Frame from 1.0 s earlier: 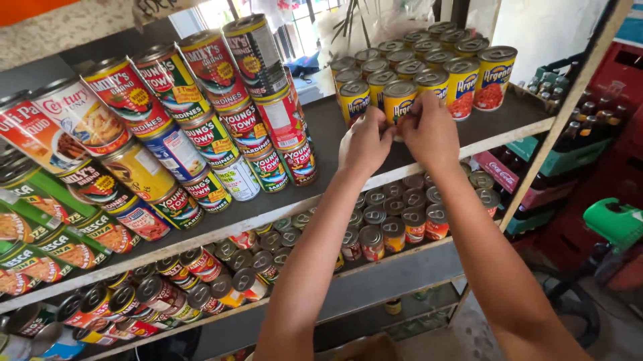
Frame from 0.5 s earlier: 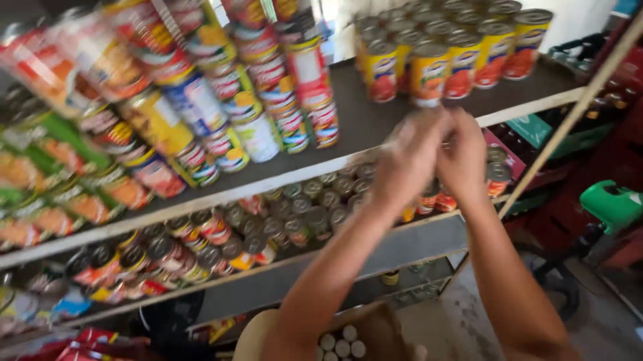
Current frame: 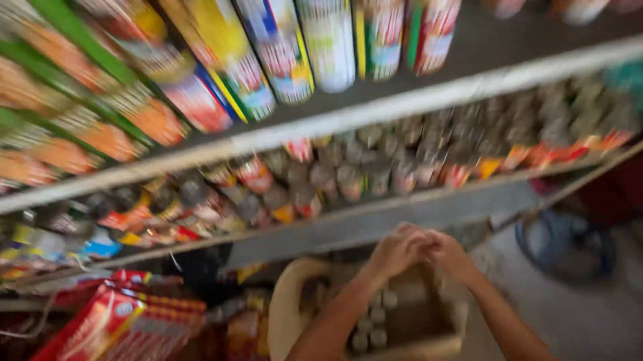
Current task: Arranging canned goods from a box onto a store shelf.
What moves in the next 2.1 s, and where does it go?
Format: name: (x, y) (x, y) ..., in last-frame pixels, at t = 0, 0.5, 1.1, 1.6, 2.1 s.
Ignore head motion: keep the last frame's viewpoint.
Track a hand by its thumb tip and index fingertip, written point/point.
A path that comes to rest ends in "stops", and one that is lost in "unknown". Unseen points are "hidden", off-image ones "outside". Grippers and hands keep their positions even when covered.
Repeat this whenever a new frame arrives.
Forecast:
yellow Argentina can: hidden (401, 281) (413, 275) (499, 258) outside
left hand: (419, 242)/(426, 240) (393, 308)/(393, 301) (400, 286)/(398, 275) (479, 262)/(477, 264) outside
right hand: (424, 252)/(419, 243) (407, 327)/(407, 304) (406, 287)/(416, 273) (500, 249)/(511, 240) outside

